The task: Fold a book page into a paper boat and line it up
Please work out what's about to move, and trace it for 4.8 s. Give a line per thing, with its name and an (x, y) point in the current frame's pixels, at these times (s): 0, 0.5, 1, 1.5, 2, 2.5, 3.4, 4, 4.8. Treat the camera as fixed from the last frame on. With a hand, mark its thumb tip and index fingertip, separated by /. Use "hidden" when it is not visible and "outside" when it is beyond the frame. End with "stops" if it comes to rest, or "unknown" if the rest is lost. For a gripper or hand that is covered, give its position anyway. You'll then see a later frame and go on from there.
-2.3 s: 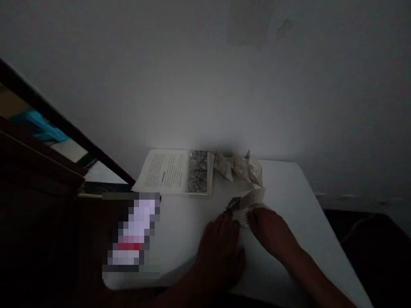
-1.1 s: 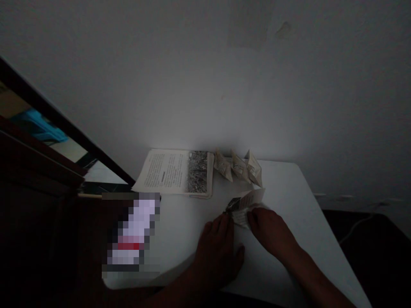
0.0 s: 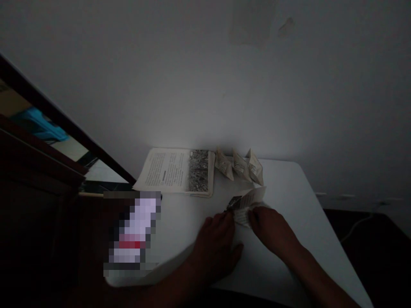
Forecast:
right hand: (250, 212)/(253, 222) (250, 212)/(252, 221) (249, 213)/(253, 223) (249, 213)/(253, 224) (243, 220)/(255, 226) (250, 227)/(262, 232) (254, 225)/(253, 212) (252, 227)/(249, 221) (254, 229)/(253, 225)

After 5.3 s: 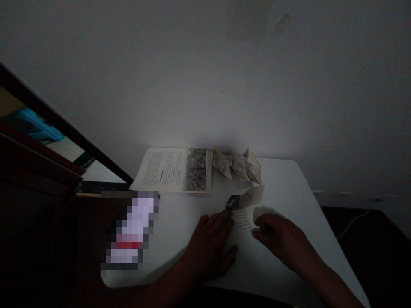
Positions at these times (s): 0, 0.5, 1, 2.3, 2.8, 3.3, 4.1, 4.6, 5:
folded book page: (245, 210) (247, 212) (247, 212) (241, 206) (238, 218) stops
left hand: (235, 249)/(236, 223) (235, 248)/(236, 224) (235, 249)/(236, 224) (231, 217)/(237, 216) (233, 238)/(230, 241) (239, 243)/(232, 240) (239, 243)/(233, 237) (238, 241)/(232, 233) (236, 238)/(233, 232)
right hand: (257, 232)/(256, 226) (266, 238)/(264, 232) (260, 218)/(253, 213) (258, 218)/(248, 215) (255, 242)/(243, 233) (249, 244)/(244, 232) stops

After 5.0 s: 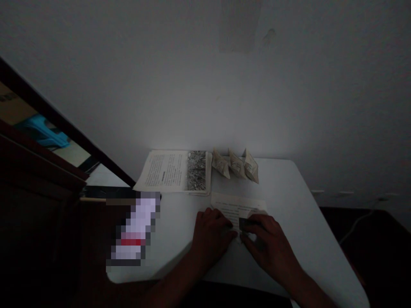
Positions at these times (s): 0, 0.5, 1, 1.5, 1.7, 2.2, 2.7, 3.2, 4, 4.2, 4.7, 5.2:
left hand: (235, 234)/(232, 228) (219, 213)/(218, 214) (207, 202)/(207, 203) (236, 239)/(243, 225) (237, 237)/(242, 225) (239, 238)/(243, 223) (242, 238)/(243, 214) (237, 238)/(238, 215) (240, 236)/(242, 231) (239, 235)/(242, 225) (221, 215)/(218, 214) (220, 214)/(219, 217)
right hand: (246, 238)/(244, 229) (246, 237)/(244, 229) (246, 238)/(243, 229) (243, 241)/(243, 228) (244, 241)/(243, 227) (244, 240)/(244, 228) (245, 242)/(241, 237) (243, 224)/(243, 226) (241, 209)/(242, 211) (239, 208)/(239, 207) stops

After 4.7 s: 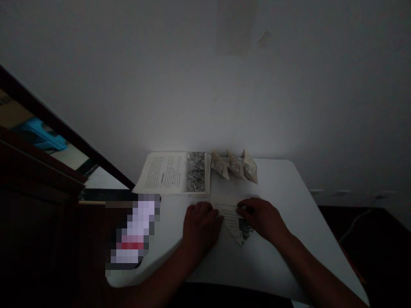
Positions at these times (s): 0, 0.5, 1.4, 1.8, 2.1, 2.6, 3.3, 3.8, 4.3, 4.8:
folded book page: (236, 217) (235, 217) (240, 215) (240, 215) (240, 216) (241, 216) (242, 215) (241, 214) (245, 219) (249, 223)
left hand: (221, 216)/(218, 215) (220, 215)/(219, 218) (244, 243)/(244, 223) (244, 245)/(243, 221) (242, 245)/(243, 221) (242, 246)/(243, 221) (242, 247)/(242, 221) (241, 245)/(243, 222) (240, 243)/(244, 225) (239, 226)/(245, 217)
right hand: (239, 210)/(239, 207) (240, 210)/(238, 208) (243, 237)/(250, 239) (244, 236)/(253, 242) (247, 233)/(255, 240) (255, 225)/(261, 234) (277, 207)/(284, 215) (256, 211)/(253, 203) (264, 226)/(255, 217) (246, 263)/(232, 254)

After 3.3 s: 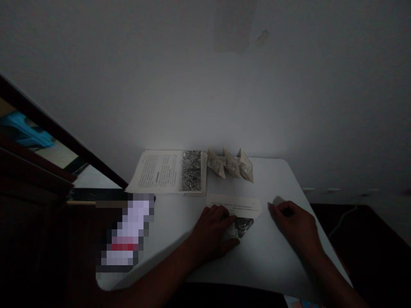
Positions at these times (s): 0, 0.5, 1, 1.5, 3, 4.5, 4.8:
folded book page: (238, 214) (237, 213) (241, 218) (245, 221) (237, 220) stops
left hand: (237, 245)/(238, 219) (237, 244)/(239, 220) (235, 241)/(239, 224) (235, 224)/(240, 215) (236, 240)/(240, 219) (233, 230)/(237, 220) (233, 236)/(231, 226)
right hand: (272, 206)/(278, 213) (252, 209)/(248, 201) (260, 224)/(251, 215) (241, 261)/(227, 253) (243, 236)/(243, 238) (246, 237)/(243, 236) (245, 229)/(243, 232)

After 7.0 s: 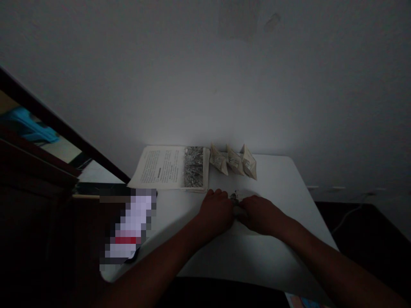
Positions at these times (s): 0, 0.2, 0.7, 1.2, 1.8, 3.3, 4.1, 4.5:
left hand: (235, 213)/(228, 211) (237, 213)/(228, 209) (234, 214)/(227, 209) (225, 215)/(217, 209) (208, 214)/(203, 213) (237, 238)/(240, 225) (238, 239)/(241, 222) (237, 238)/(240, 220)
right hand: (239, 214)/(241, 213) (239, 216)/(239, 213) (241, 216)/(243, 215) (240, 216)/(243, 213) (239, 216)/(242, 211) (244, 216)/(252, 211) (260, 218)/(268, 218) (265, 219)/(276, 222)

